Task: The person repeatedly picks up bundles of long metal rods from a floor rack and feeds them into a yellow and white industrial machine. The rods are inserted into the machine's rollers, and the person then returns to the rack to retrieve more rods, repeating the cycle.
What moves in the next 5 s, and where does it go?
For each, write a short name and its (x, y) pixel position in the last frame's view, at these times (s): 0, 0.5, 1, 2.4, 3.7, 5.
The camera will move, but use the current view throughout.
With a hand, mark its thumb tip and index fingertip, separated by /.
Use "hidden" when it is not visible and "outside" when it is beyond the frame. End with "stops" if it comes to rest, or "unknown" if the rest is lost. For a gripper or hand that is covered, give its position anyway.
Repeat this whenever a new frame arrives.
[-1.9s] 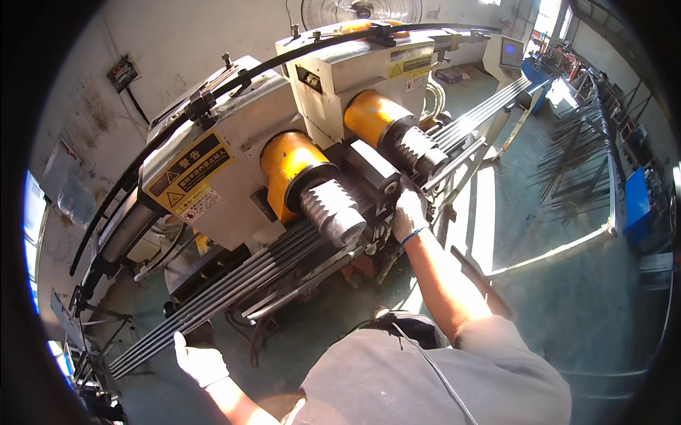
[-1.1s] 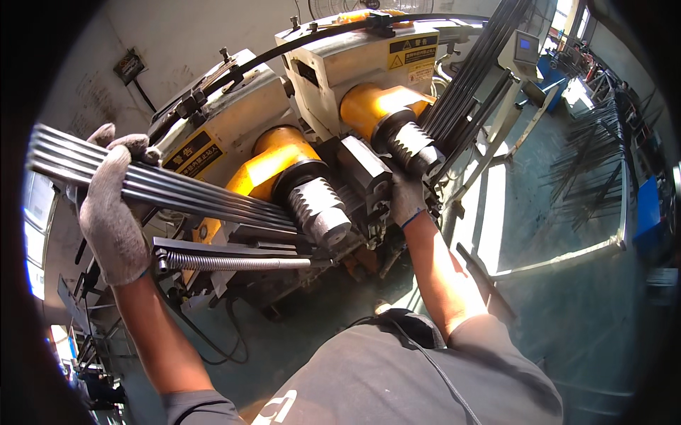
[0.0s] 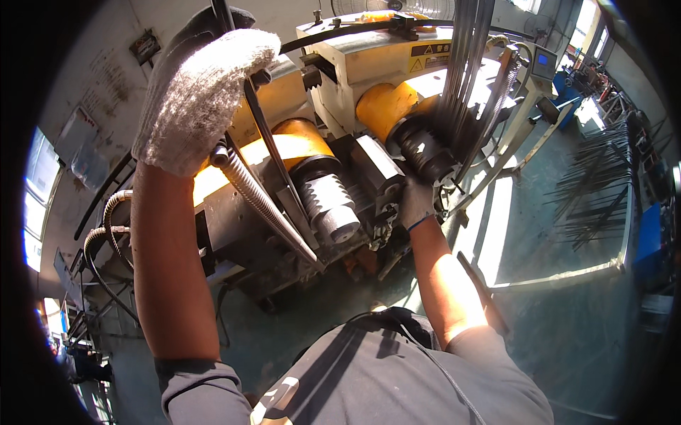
bundle of long metal rods: (375, 209) (364, 211) (374, 208) (376, 201) outside hidden
left hand: (235, 65)/(253, 42) (203, 31)/(224, 28) (221, 44)/(229, 29) (240, 70)/(223, 62) unknown
right hand: (404, 170)/(393, 161) (384, 170)/(380, 162) (396, 172)/(393, 165) (393, 188)/(380, 190) outside outside

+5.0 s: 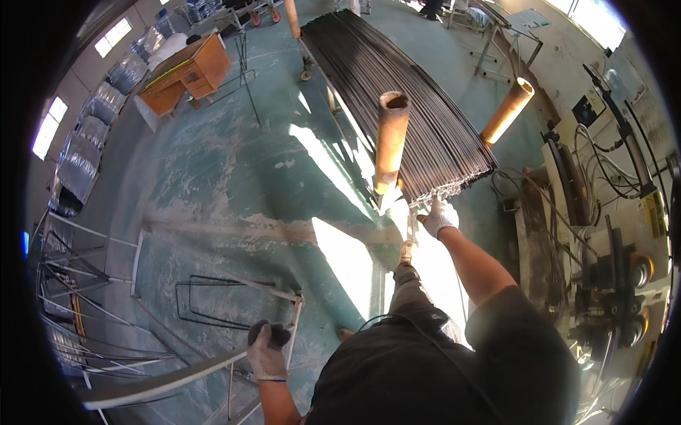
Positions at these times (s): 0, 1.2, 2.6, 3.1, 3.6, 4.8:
bundle of long metal rods: hidden (420, 104) (526, 218) (606, 247) (620, 276) (610, 309)
left hand: (267, 329)/(269, 325) (419, 165)/(416, 165) (501, 124)/(502, 128) (599, 132)/(601, 133) (598, 144)/(599, 150) (598, 183)/(598, 191)
right hand: (417, 217)/(434, 195) (448, 163)/(458, 166) (544, 344)/(544, 346) (589, 331)/(587, 332) (611, 334)/(612, 330) (610, 335)/(610, 327)

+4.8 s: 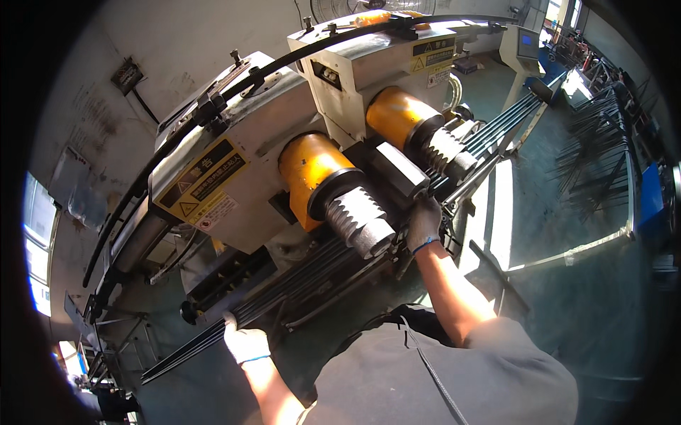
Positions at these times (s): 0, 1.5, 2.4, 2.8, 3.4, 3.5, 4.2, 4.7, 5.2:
bundle of long metal rods: (392, 212) (345, 248) (341, 252) (417, 209) (417, 209) (417, 209) (417, 209) (394, 213) (399, 214)
left hand: (223, 313)/(233, 307) (167, 361)/(170, 354) (157, 374)/(159, 364) (159, 390)/(161, 377) (270, 340)/(276, 331) (271, 338)/(275, 330) (252, 338)/(259, 331) (207, 342)/(201, 320) (73, 308)/(80, 273)
right hand: (425, 185)/(414, 192) (422, 286)/(422, 294) (398, 302)/(399, 311) (392, 302)/(393, 305) (437, 262)/(437, 264) (438, 263)/(437, 264) (435, 246)/(435, 244) (433, 180)/(422, 184) (416, 174)/(408, 174)

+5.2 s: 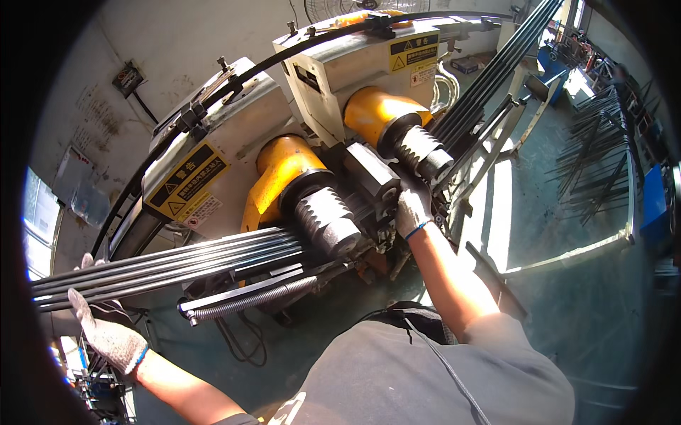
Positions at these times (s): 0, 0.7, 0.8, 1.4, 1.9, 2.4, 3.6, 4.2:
bundle of long metal rods: (372, 212) (376, 218) (376, 217) (374, 216) (373, 218) (371, 220) (373, 211) (394, 225)
left hand: (73, 287)/(81, 257) (212, 77)/(211, 61) (221, 73)/(219, 55) (209, 68)/(219, 67) (205, 54)/(211, 54) (164, 68)/(176, 53) (136, 135)/(148, 109) (174, 205)/(161, 194)
right hand: (398, 173)/(391, 173) (396, 167)/(397, 158) (397, 168)/(399, 158) (397, 167)/(399, 159) (398, 167)/(397, 162) (390, 176)/(390, 169) (396, 192)/(384, 189) (420, 187)/(407, 186)

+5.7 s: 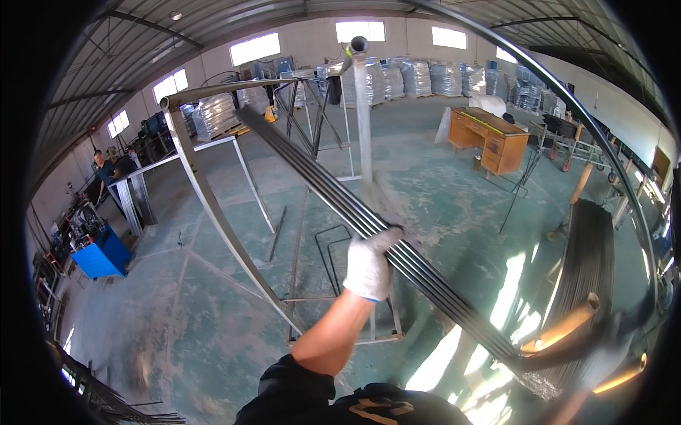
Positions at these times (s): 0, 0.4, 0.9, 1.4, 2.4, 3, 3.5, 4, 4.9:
bundle of long metal rods: (591, 367) (392, 105) hidden hidden hidden hidden hidden hidden hidden
bundle of long metal rods: hidden hidden hidden hidden (579, 311) (587, 312) (591, 323) (561, 369) hidden
left hand: (395, 235)/(396, 222) (269, 165)/(278, 162) (388, 317)/(393, 320) (520, 308)/(520, 310) (561, 337)/(557, 337) (567, 344)/(563, 345) (566, 358)/(563, 360) (575, 347)/(575, 352) unknown
right hand: (619, 312)/(612, 313) (367, 85)/(383, 47) (505, 347)/(514, 340) (555, 364)/(568, 370) (548, 371)/(550, 374) (563, 366)/(561, 372) (563, 397)/(558, 406) outside unknown

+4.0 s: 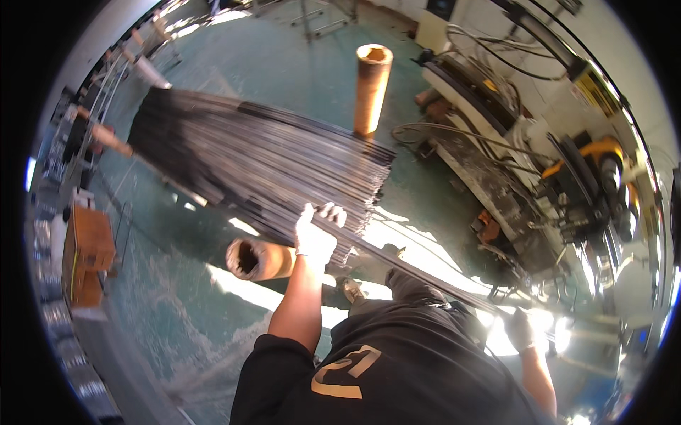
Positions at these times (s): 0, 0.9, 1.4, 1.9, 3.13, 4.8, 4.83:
bundle of long metal rods: (346, 238) (564, 196) (587, 183) (591, 197) (579, 203) (573, 147) (572, 148)
left hand: (308, 212)/(318, 212) (524, 97)/(523, 92) (496, 59)/(499, 66) (521, 87)/(516, 95) (518, 91)/(523, 103) (419, 13)/(418, 15) (418, 13)/(417, 15)
right hand: (505, 320)/(506, 311) (583, 258)/(581, 254) (604, 228)/(601, 224) (604, 219)/(599, 215) (574, 254)/(567, 252) (526, 232)/(518, 234) (527, 230)/(519, 232)

